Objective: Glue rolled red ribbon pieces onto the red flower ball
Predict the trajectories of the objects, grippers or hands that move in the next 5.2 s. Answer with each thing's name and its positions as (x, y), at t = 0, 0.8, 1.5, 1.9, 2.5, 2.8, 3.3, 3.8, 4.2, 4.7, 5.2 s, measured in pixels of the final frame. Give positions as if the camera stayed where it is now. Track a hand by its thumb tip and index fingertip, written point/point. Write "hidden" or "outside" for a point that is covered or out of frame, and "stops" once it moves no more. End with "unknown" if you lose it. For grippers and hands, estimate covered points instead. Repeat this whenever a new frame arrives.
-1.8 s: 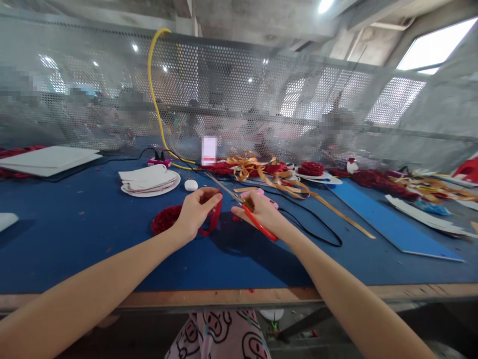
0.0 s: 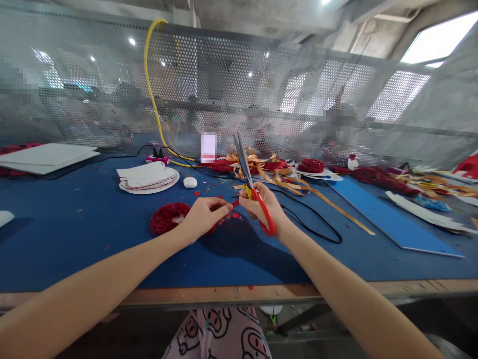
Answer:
red-handled scissors: (252, 188) (244, 198) (239, 206) (240, 206) (244, 200) (246, 196) (249, 190) (251, 188) (244, 201) (240, 204) (242, 205)
red ribbon strip: (226, 212) (213, 210) (215, 208) (215, 208) (215, 209) (215, 207) (224, 207) (226, 209) (211, 207) (215, 206) (215, 207)
left hand: (234, 207)/(231, 213) (211, 185)/(210, 185) (213, 193)/(215, 193) (215, 192)/(215, 193) (224, 194)/(221, 192) (226, 196)/(217, 194) (236, 206)/(231, 202) (232, 207)/(230, 212) (205, 180)/(206, 183) (216, 188)/(216, 195) (216, 188)/(217, 191)
right hand: (237, 199)/(249, 194) (236, 204)/(244, 197) (231, 214)/(239, 202) (231, 214)/(241, 205) (234, 204)/(241, 196) (233, 203)/(242, 200) (234, 202)/(246, 194) (235, 200)/(249, 194) (235, 206)/(243, 194) (231, 214)/(240, 198) (234, 215)/(241, 200)

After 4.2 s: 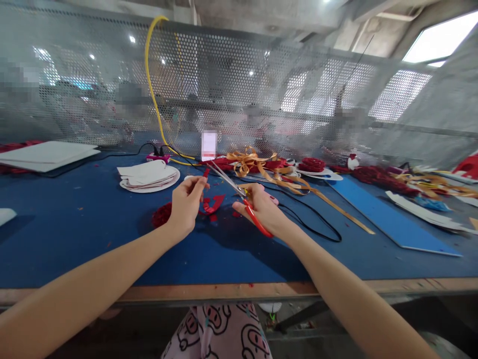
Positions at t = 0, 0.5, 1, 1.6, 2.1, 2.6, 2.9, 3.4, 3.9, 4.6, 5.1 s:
red-handled scissors: (244, 199) (240, 203) (242, 204) (250, 189) (253, 188) (256, 187) (251, 192) (240, 202) (241, 204) (243, 197) (251, 187)
red ribbon strip: (212, 205) (216, 204) (216, 205) (215, 203) (225, 203) (228, 203) (216, 202) (214, 203) (215, 204) (216, 204) (224, 203)
left hand: (206, 178)/(207, 181) (217, 186)/(217, 193) (217, 187)/(218, 190) (229, 197)/(226, 190) (235, 203)/(233, 199) (232, 205)/(231, 207) (220, 187)/(219, 191) (215, 184)/(216, 192) (217, 188)/(218, 192) (220, 190)/(219, 188) (234, 203)/(230, 195)
right hand: (235, 204)/(244, 193) (232, 212)/(241, 197) (234, 213)/(241, 199) (233, 201)/(244, 194) (235, 200)/(248, 193) (237, 197)/(248, 192) (236, 198)/(250, 193) (230, 212)/(241, 196) (231, 215)/(240, 200) (233, 205)/(242, 197) (232, 203)/(248, 194)

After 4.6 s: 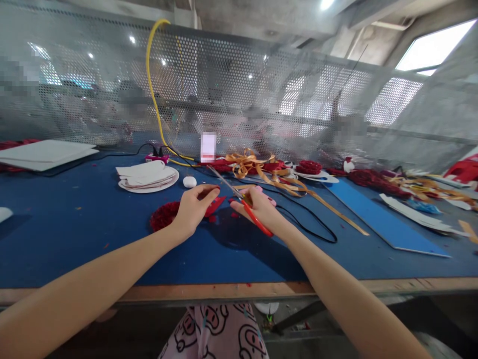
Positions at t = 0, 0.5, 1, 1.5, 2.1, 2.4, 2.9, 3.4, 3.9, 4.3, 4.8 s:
red-handled scissors: (241, 198) (250, 189) (253, 188) (252, 188) (253, 187) (242, 199) (238, 204) (239, 205) (240, 203) (246, 192) (251, 189)
red ribbon strip: (215, 204) (223, 204) (228, 202) (230, 202) (230, 199) (211, 203) (213, 205) (214, 205) (214, 205) (227, 202) (228, 203)
left hand: (220, 191)/(218, 190) (233, 204)/(229, 196) (233, 205)/(231, 204) (232, 206)/(230, 207) (228, 201)/(226, 204) (210, 181)/(209, 183) (217, 188)/(217, 194) (217, 189)/(218, 195) (217, 189)/(218, 191) (229, 199)/(224, 191) (235, 206)/(233, 202)
right hand: (232, 206)/(241, 198) (231, 204)/(246, 195) (235, 200)/(250, 194) (235, 200)/(250, 193) (235, 196)/(252, 192) (233, 206)/(242, 196) (229, 213)/(238, 198) (230, 215)/(243, 205) (232, 212)/(240, 197) (233, 200)/(241, 195) (233, 201)/(246, 194)

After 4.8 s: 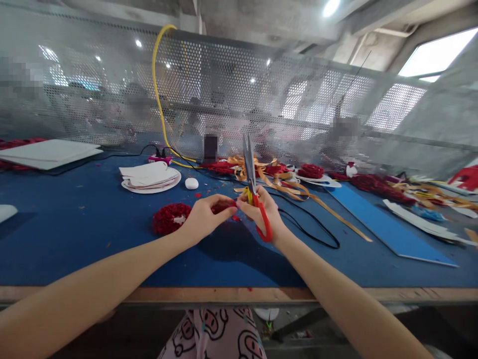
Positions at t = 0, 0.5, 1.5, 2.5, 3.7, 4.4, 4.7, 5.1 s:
red-handled scissors: (253, 191) (255, 190) (240, 206) (242, 202) (252, 192) (245, 199) (241, 205) (239, 206)
red ribbon strip: (229, 205) (232, 205) (214, 205) (216, 205) (232, 205) (210, 195) (207, 196) (212, 197)
left hand: (237, 209)/(234, 205) (233, 208)/(232, 211) (219, 188)/(219, 196) (224, 193)/(222, 193) (232, 209)/(232, 212) (213, 185)/(212, 187) (210, 182)/(210, 183) (216, 188)/(216, 191)
right hand: (235, 203)/(248, 197) (238, 201)/(251, 195) (231, 215)/(241, 200) (232, 210)/(242, 202) (236, 204)/(250, 198) (236, 205)/(246, 199) (233, 211)/(243, 201) (232, 214)/(241, 203)

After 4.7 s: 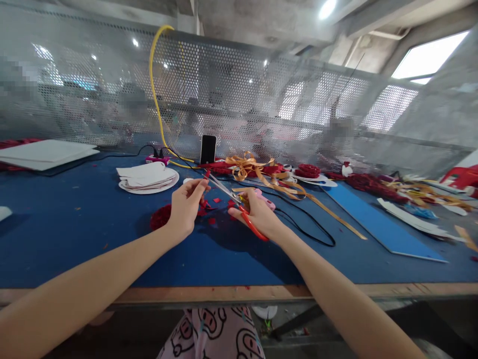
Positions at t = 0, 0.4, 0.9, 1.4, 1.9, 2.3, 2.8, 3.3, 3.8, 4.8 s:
red-handled scissors: (238, 204) (237, 206) (237, 206) (238, 206) (254, 190) (253, 190) (252, 190) (243, 199) (236, 206) (238, 205)
red ribbon strip: (205, 195) (209, 197) (211, 199) (208, 205) (228, 202) (228, 204) (230, 204) (210, 188) (215, 190) (212, 197)
left hand: (207, 181)/(207, 183) (213, 188)/(213, 190) (216, 192)/(217, 196) (214, 189)/(215, 191) (229, 203)/(226, 193) (233, 208)/(232, 205) (230, 207)/(230, 210) (212, 187)/(212, 189) (216, 192)/(216, 194) (217, 193)/(217, 194)
right hand: (230, 210)/(240, 201) (229, 213)/(238, 202) (229, 214)/(240, 204) (230, 213)/(239, 202) (235, 201)/(246, 195) (235, 201)/(248, 195) (236, 201)/(249, 195) (234, 204)/(243, 199) (229, 214)/(238, 202) (230, 211)/(239, 200)

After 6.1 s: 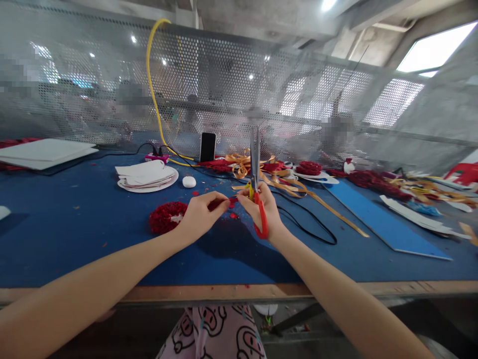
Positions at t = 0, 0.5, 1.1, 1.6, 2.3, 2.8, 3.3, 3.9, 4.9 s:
red-handled scissors: (255, 188) (254, 188) (248, 196) (237, 207) (237, 208) (236, 208) (250, 188) (251, 188) (236, 206)
red ribbon strip: (231, 201) (231, 201) (216, 185) (208, 180) (214, 185) (210, 192) (229, 203) (230, 202) (215, 183)
left hand: (229, 203)/(229, 205) (229, 203)/(228, 206) (214, 187)/(214, 190) (206, 182)/(207, 185) (210, 189)/(212, 193) (211, 187)/(213, 189) (232, 204)/(230, 198) (230, 205)/(228, 208) (214, 185)/(214, 191)
right hand: (238, 196)/(249, 192) (237, 197)/(248, 194) (233, 200)/(244, 195) (225, 213)/(240, 205) (225, 215)/(237, 206) (226, 215)/(238, 205) (233, 201)/(247, 193) (236, 199)/(248, 194) (227, 211)/(236, 201)

